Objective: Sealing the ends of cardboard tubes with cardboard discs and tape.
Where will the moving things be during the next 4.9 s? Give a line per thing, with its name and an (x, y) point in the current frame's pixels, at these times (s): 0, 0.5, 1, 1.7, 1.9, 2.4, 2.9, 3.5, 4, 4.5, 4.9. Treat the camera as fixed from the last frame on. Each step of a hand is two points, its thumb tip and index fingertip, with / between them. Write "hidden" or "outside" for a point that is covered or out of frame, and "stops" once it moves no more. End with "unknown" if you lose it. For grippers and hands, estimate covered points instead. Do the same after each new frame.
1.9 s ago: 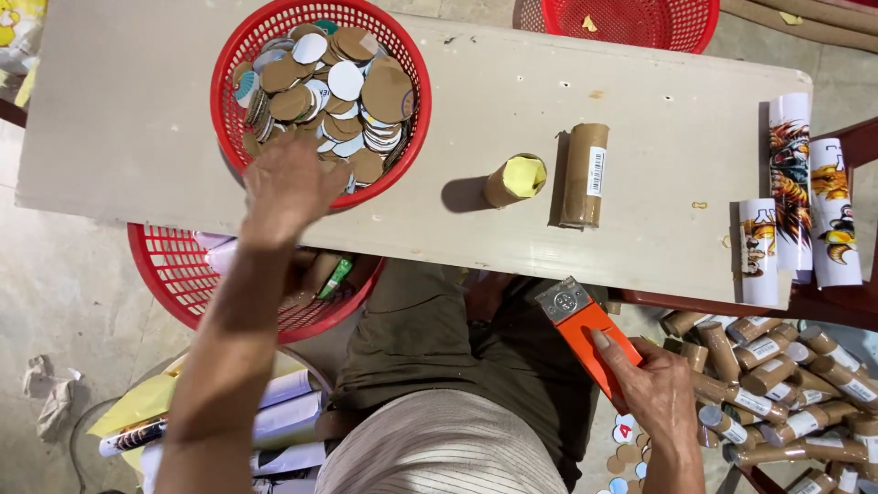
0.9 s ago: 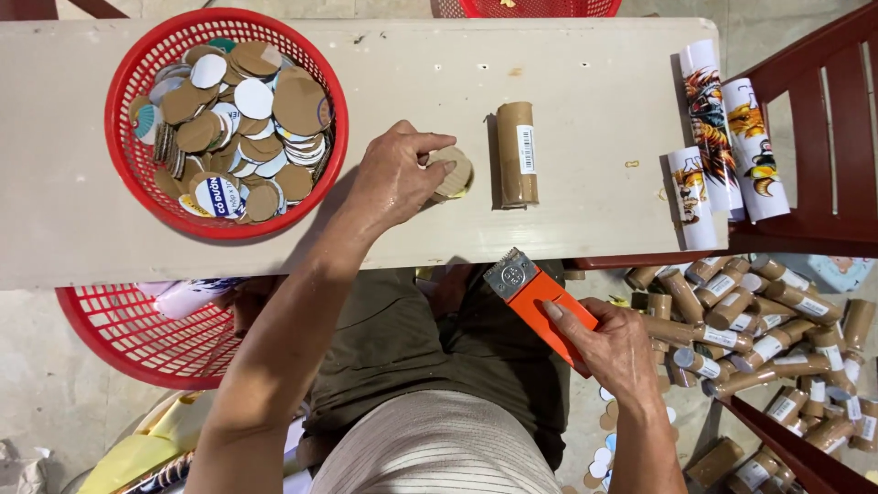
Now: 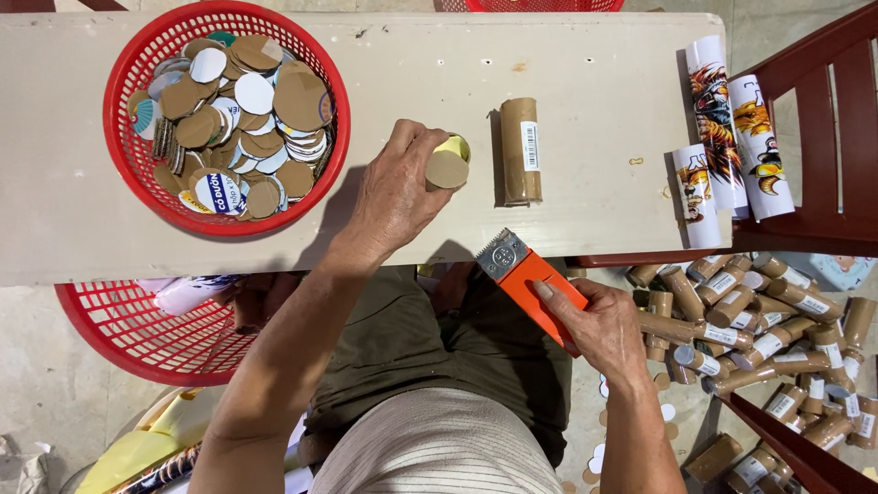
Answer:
orange tape dispenser: (532, 285) (528, 287) (527, 287) (527, 287) (529, 287) (517, 307) (562, 224) (519, 207) (539, 187) (541, 262) (542, 264)
cardboard tube with yellow stuffing: (450, 159) (450, 159) (450, 159) (450, 159) (450, 159) (450, 159) (450, 159) (450, 159) (458, 172) (440, 217) (420, 212)
brown cardboard disc: (446, 169) (451, 181) (455, 157) (449, 163) (450, 167) (450, 167) (450, 167) (450, 167) (462, 163) (444, 211) (423, 206)
left hand: (460, 188)/(446, 140) (475, 208)/(457, 145) (454, 187)/(460, 157) (460, 193)/(450, 147) (465, 201)/(449, 139) (459, 256)/(479, 265) (395, 119)/(398, 131) (424, 158)/(392, 120) (486, 176)/(451, 140) (445, 246)/(466, 180) (447, 245)/(447, 144)
right hand: (540, 290)/(551, 293) (535, 288)/(549, 306) (536, 289)/(548, 311) (535, 290)/(547, 310) (537, 288)/(546, 300) (532, 322)/(551, 317) (569, 232)/(581, 248) (524, 209)/(553, 225) (525, 208)/(575, 212) (549, 266)/(570, 275) (553, 268)/(570, 283)

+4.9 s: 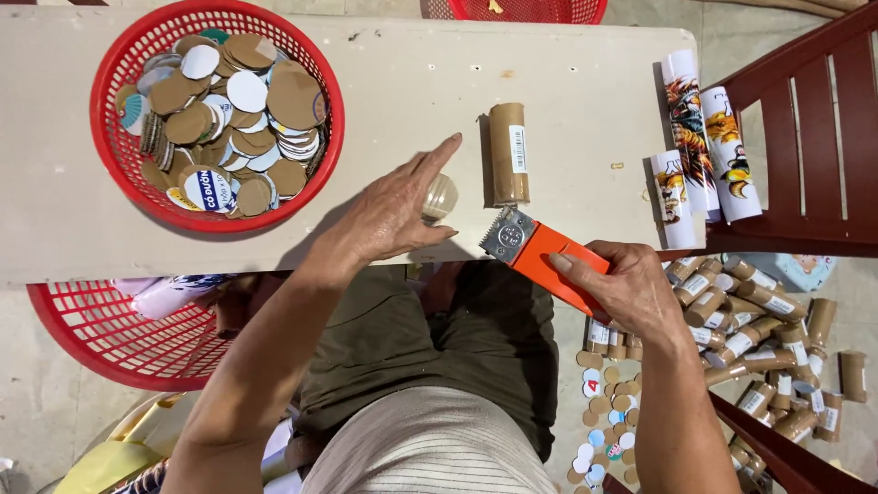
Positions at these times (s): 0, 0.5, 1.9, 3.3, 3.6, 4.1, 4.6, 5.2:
orange tape dispenser: (543, 255) (543, 279) (529, 249) (491, 293) (461, 314) (492, 355) (470, 337) (468, 339)
cardboard tube with yellow stuffing: (435, 202) (435, 202) (435, 202) (387, 184) (451, 223) (744, 298) hidden hidden
cardboard tube with barcode label: (509, 155) (509, 155) (509, 155) (509, 155) (509, 155) (509, 155) (505, 154) (430, 183)
brown cardboard disc: (438, 195) (438, 195) (438, 195) (373, 155) (453, 184) hidden hidden hidden
left hand: (450, 238)/(454, 139) (417, 232)/(424, 196) (408, 173)/(416, 182) (410, 183)/(366, 177) (466, 214)/(449, 178) (659, 262)/(633, 182) (520, 141)/(492, 95) (465, 208)/(434, 153)
right hand: (555, 259)/(568, 274) (560, 285)/(566, 274) (535, 251)/(555, 259) (497, 292)/(528, 322) (468, 309)/(483, 337) (488, 329)/(495, 330) (477, 332)/(491, 358) (477, 331)/(491, 353)

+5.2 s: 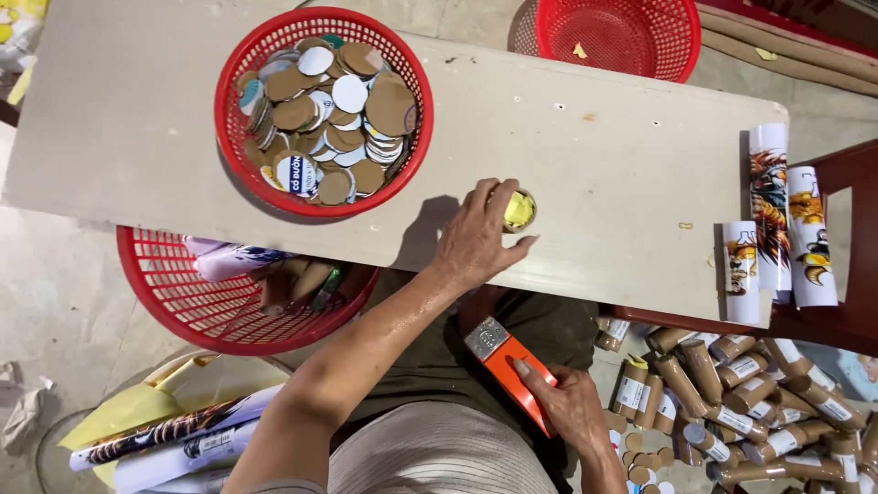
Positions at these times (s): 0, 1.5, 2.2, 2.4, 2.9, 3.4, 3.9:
orange tape dispenser: (510, 370) (512, 366) (525, 366) (526, 375) (545, 327) (590, 290) (556, 270)
left hand: (534, 242)/(514, 185) (514, 233)/(497, 181) (495, 229)/(466, 165) (474, 284)/(486, 299) (489, 254)/(497, 261) (476, 134)/(471, 155) (487, 193)/(470, 170)
right hand: (522, 364)/(530, 390) (524, 365)/(529, 382) (539, 369)/(541, 383) (542, 381)/(552, 379) (559, 348)/(575, 343) (598, 291)/(610, 320) (559, 269)/(579, 296)

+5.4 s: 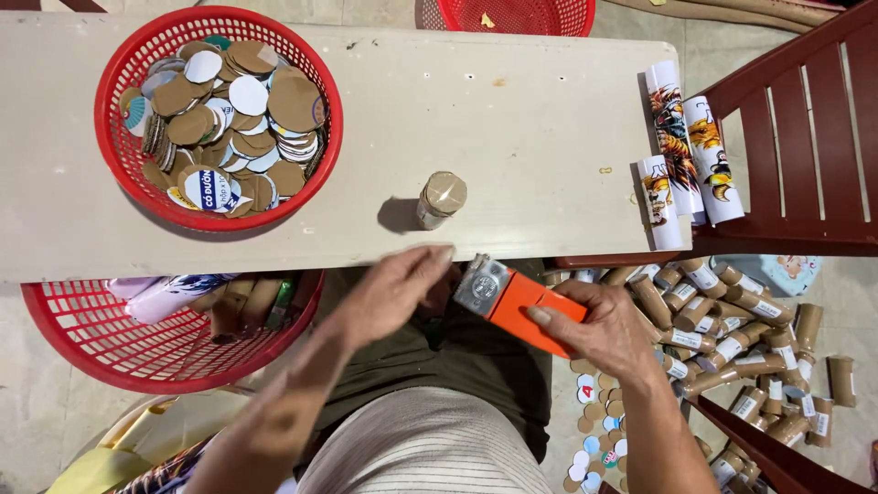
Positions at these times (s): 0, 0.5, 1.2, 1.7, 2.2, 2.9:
orange tape dispenser: (521, 305) (497, 312) (503, 293) (548, 254) (515, 238) (552, 194)
left hand: (441, 255)/(445, 253) (438, 277)/(456, 287) (447, 252)/(458, 263) (408, 148)/(413, 166) (465, 205)/(421, 143) (477, 207)/(442, 178)
right hand: (532, 311)/(540, 313) (507, 325)/(522, 325) (517, 306)/(523, 311) (557, 253)/(569, 274) (521, 242)/(546, 253) (529, 209)/(571, 222)

